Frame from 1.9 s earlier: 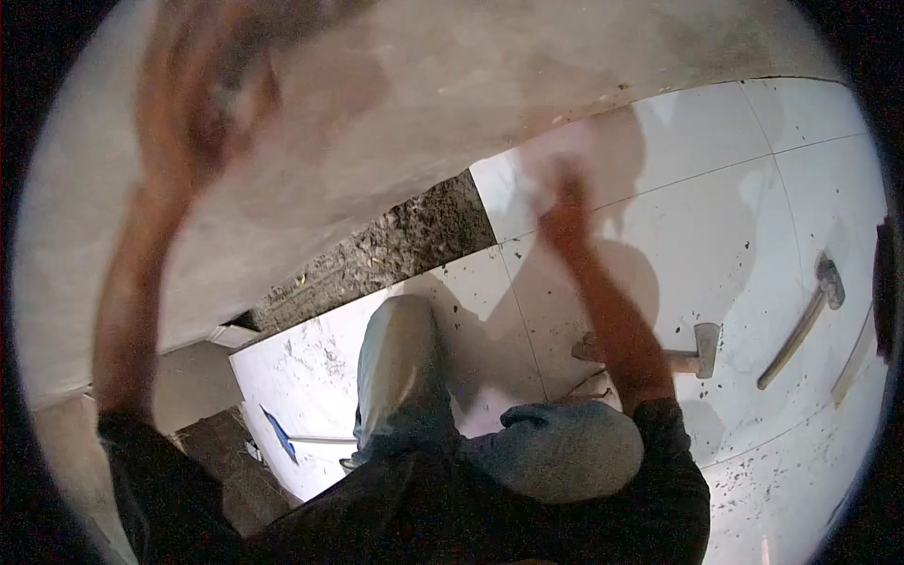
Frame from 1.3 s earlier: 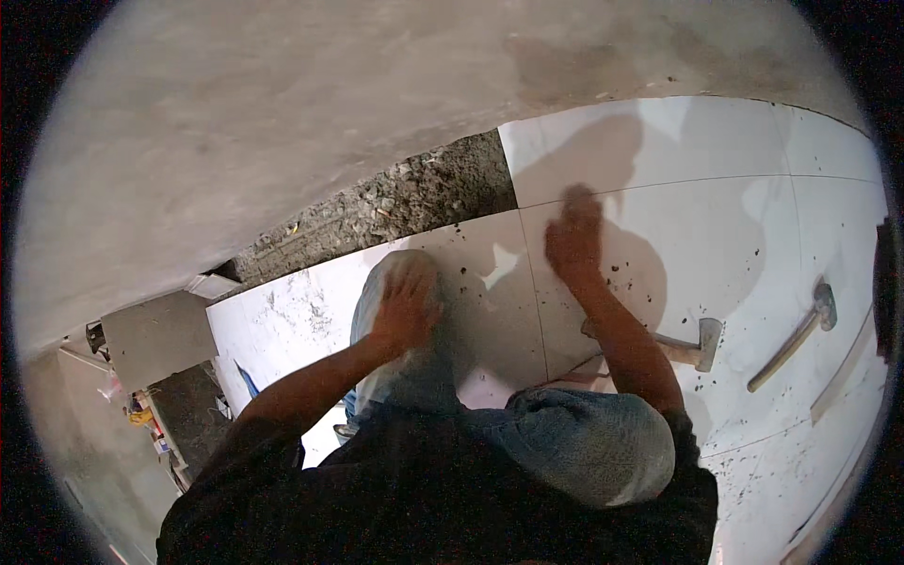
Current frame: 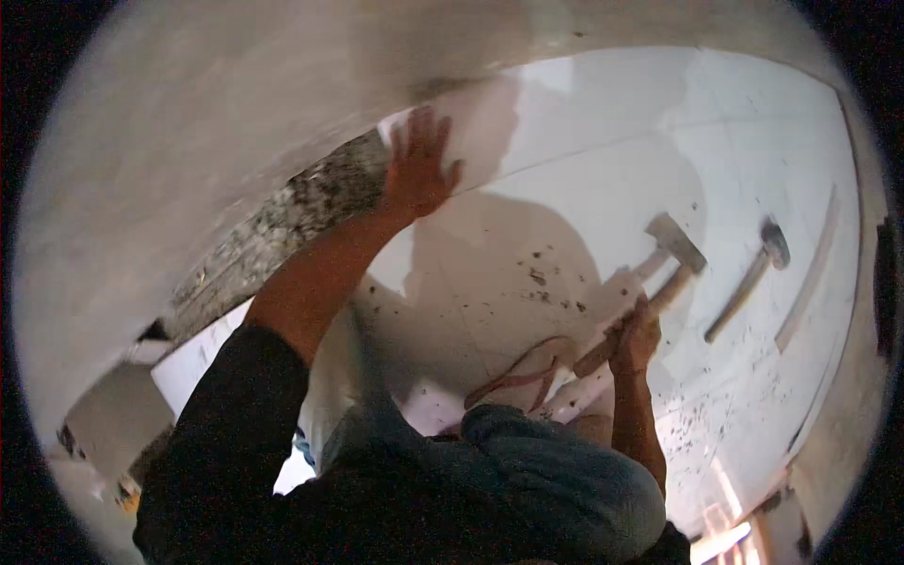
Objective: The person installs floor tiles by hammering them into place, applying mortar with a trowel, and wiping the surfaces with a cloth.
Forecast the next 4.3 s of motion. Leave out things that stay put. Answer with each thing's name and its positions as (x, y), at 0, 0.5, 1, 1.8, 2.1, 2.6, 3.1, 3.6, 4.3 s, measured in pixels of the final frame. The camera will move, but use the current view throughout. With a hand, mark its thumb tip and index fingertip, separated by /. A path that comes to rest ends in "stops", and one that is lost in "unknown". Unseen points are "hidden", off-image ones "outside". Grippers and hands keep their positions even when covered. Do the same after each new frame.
metal hatchet hammer with wooden handle: (655, 299) (694, 328) (605, 534) hidden hidden hidden hidden hidden hidden
rubber mallet with wooden handle: (753, 275) (753, 275) (753, 275) (753, 275) (753, 275) (753, 275) (692, 177) (540, 166) (515, 167)
left hand: (458, 164)/(446, 122) (441, 228)/(438, 185) (427, 225)/(429, 188) (427, 216)/(423, 178) (440, 197)/(435, 156) (447, 151)/(430, 109) stops
right hand: (643, 297)/(634, 308) (671, 334)/(659, 338) (594, 532)/(584, 539) (524, 507)/(518, 511) (573, 510)/(571, 513) (733, 357)/(749, 352) (676, 221)/(663, 210) (532, 189)/(531, 207) (506, 199)/(514, 207)

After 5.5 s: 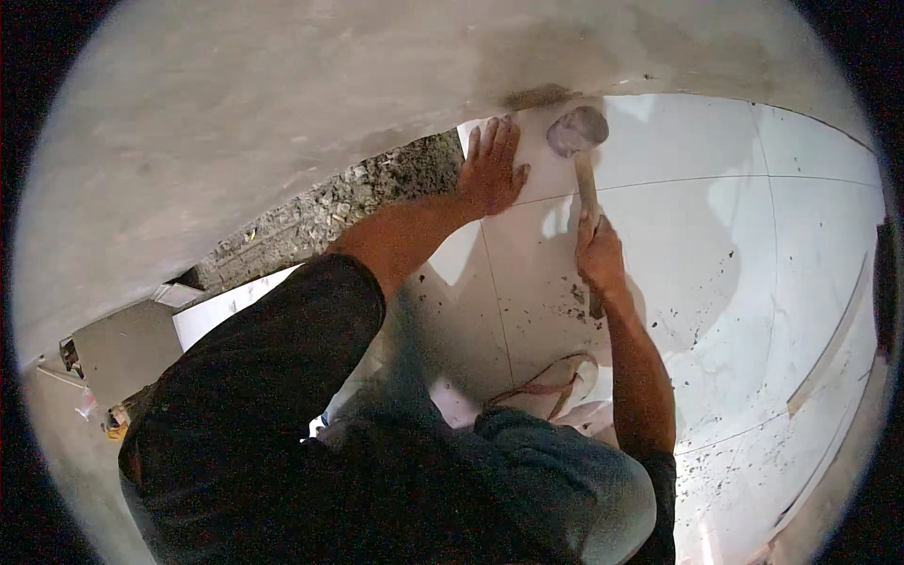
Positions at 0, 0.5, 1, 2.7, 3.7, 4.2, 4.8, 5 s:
rubber mallet with wooden handle: (588, 195) (551, 197) (534, 193) (744, 153) (752, 155) (744, 152) (777, 323) (774, 319)
left hand: (525, 169)/(514, 128) (508, 247)/(496, 206) (508, 246)/(499, 206) (597, 158)/(625, 116) (619, 155)/(644, 113) (619, 152)/(646, 113) (635, 232)/(654, 193) (635, 235)/(652, 195)
right hand: (586, 213)/(590, 225) (544, 235)/(554, 229) (541, 224)/(555, 227) (714, 176)/(715, 191) (725, 176)/(725, 188) (724, 176)/(722, 189) (763, 274)/(767, 292) (738, 184)/(764, 194)

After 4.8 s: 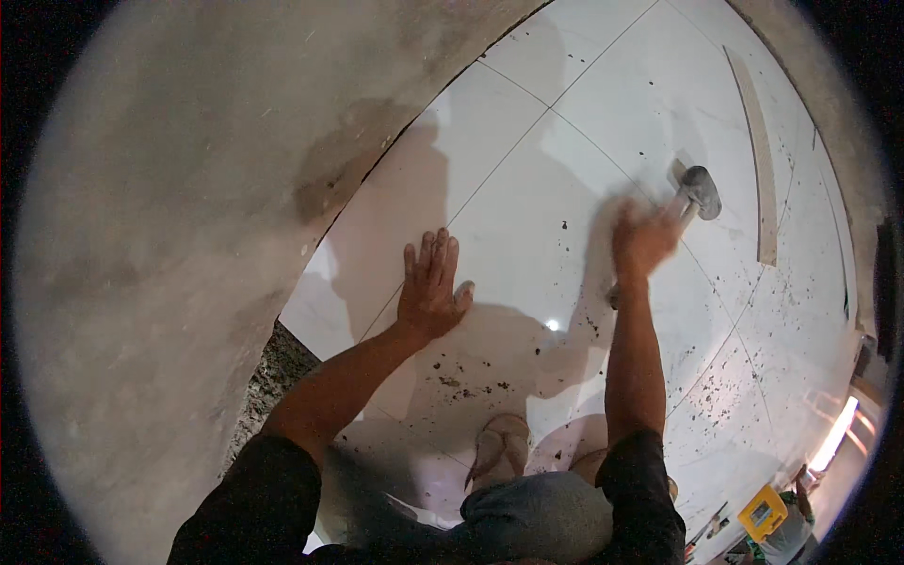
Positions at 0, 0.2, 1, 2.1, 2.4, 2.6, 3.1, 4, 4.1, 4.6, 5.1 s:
rubber mallet with wooden handle: (675, 226) (669, 226) (673, 218) (511, 116) (569, 127) (647, 180) (644, 174) (645, 173) (646, 174) stops
left hand: (463, 286)/(450, 242) (465, 288)/(450, 244) (460, 295)/(447, 248) (477, 183)/(468, 140) (477, 183)/(470, 140) (499, 165)/(496, 122) (553, 149)/(546, 105) (451, 183)/(443, 140) (427, 222)/(415, 180) (347, 371)/(319, 350) (386, 410)/(355, 386)
right hand: (623, 199)/(646, 205) (530, 144)/(566, 123) (634, 208)/(668, 212) (500, 168)/(519, 163) (556, 166)/(560, 170) (616, 185)/(609, 194) (611, 186)/(608, 195) (615, 186)/(609, 192) (617, 186)/(611, 193) (620, 188)/(614, 195) (627, 179)/(625, 191)

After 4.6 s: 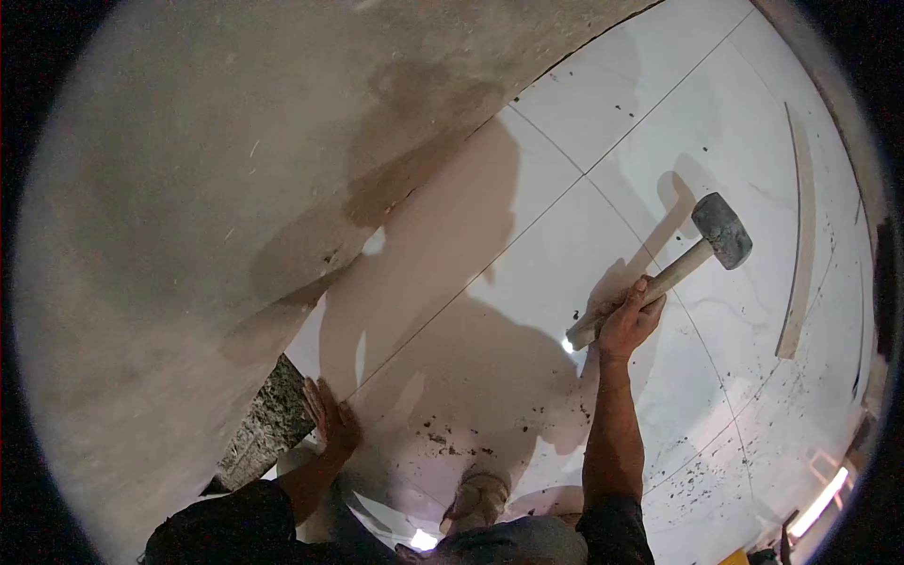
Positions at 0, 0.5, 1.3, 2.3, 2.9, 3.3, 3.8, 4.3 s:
rubber mallet with wooden handle: (678, 268) (655, 278) (572, 430) (330, 442) (327, 442) (334, 433) (330, 439) (338, 433)
left hand: (346, 402)/(321, 380) (380, 439)/(353, 413) (397, 455)/(399, 435) (297, 369)/(300, 368) (297, 370)/(297, 372) (297, 374)/(297, 373) (297, 368)/(297, 372) (296, 377)/(296, 377)
right hand: (645, 280)/(638, 281) (656, 263)/(652, 272) (594, 405)/(591, 407) (358, 468)/(375, 453) stops

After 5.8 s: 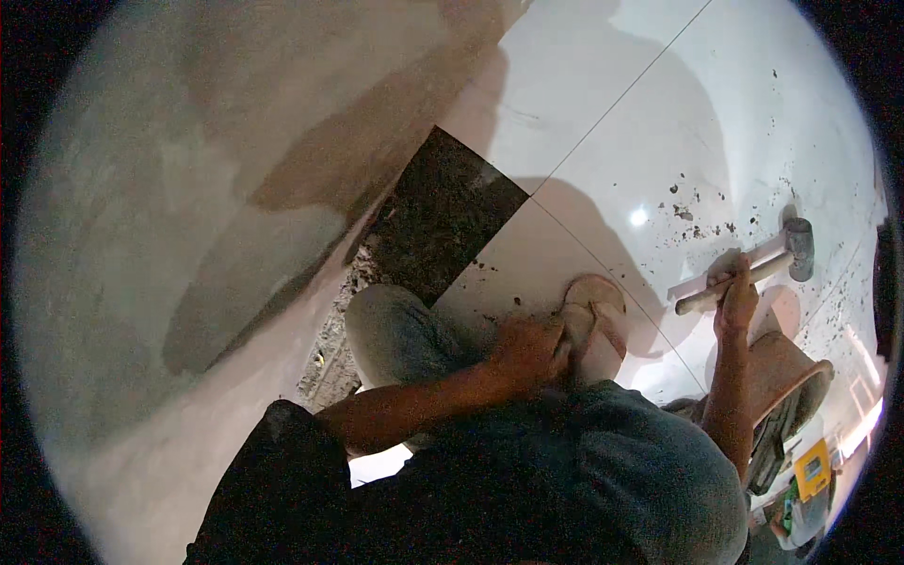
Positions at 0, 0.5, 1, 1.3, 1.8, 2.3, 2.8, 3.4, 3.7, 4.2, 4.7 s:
left hand: (558, 346)/(551, 316) (592, 96)/(593, 48) (595, 108)/(583, 49) (581, 109)/(552, 42) (564, 215)/(562, 161) (693, 58)/(680, 3) outside (782, 83)/(779, 50) outside (582, 77)/(551, 29) (550, 261)/(532, 218)
right hand: (744, 256)/(729, 257) (739, 254)/(724, 276) outside (562, 26)/outside (668, 72)/(698, 48) (801, 95)/(824, 132) (798, 101)/(823, 134) (799, 108)/(823, 137) (799, 101)/(822, 133) (800, 95)/(824, 125) (621, 159)/(663, 126)

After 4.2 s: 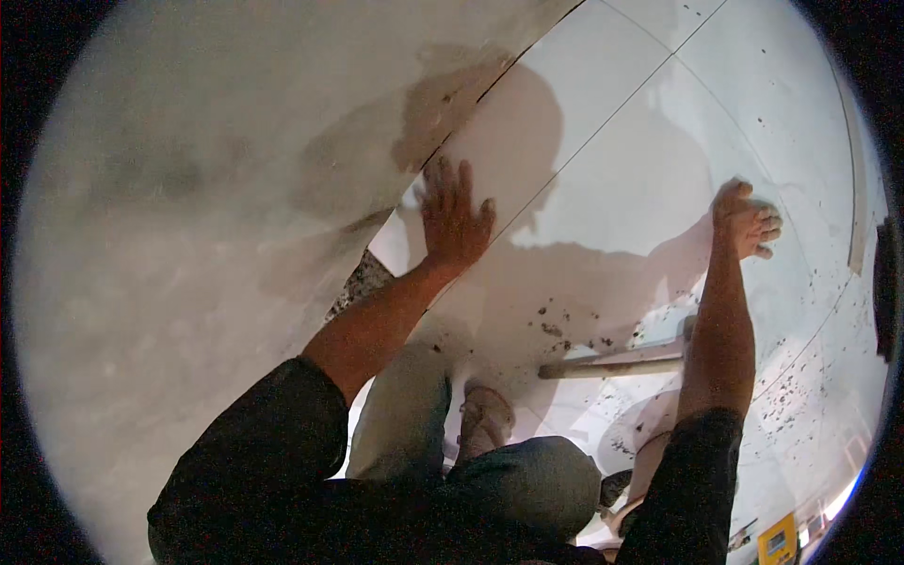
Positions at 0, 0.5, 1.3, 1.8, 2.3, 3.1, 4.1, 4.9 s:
left hand: (490, 204)/(464, 164) (459, 352)/(443, 318) (413, 299)/(410, 274) (407, 271)/(388, 245) (403, 315)/(400, 295) (406, 262)/(427, 276) (412, 275)/(409, 280) (403, 259)/(413, 275)
right hand: (746, 184)/(777, 212) (513, 278)/(551, 250) (479, 333)/(488, 312) (480, 335)/(478, 317) (478, 335)/(476, 319) (476, 335)/(478, 318) (473, 336)/(477, 318) (506, 248)/(508, 250)

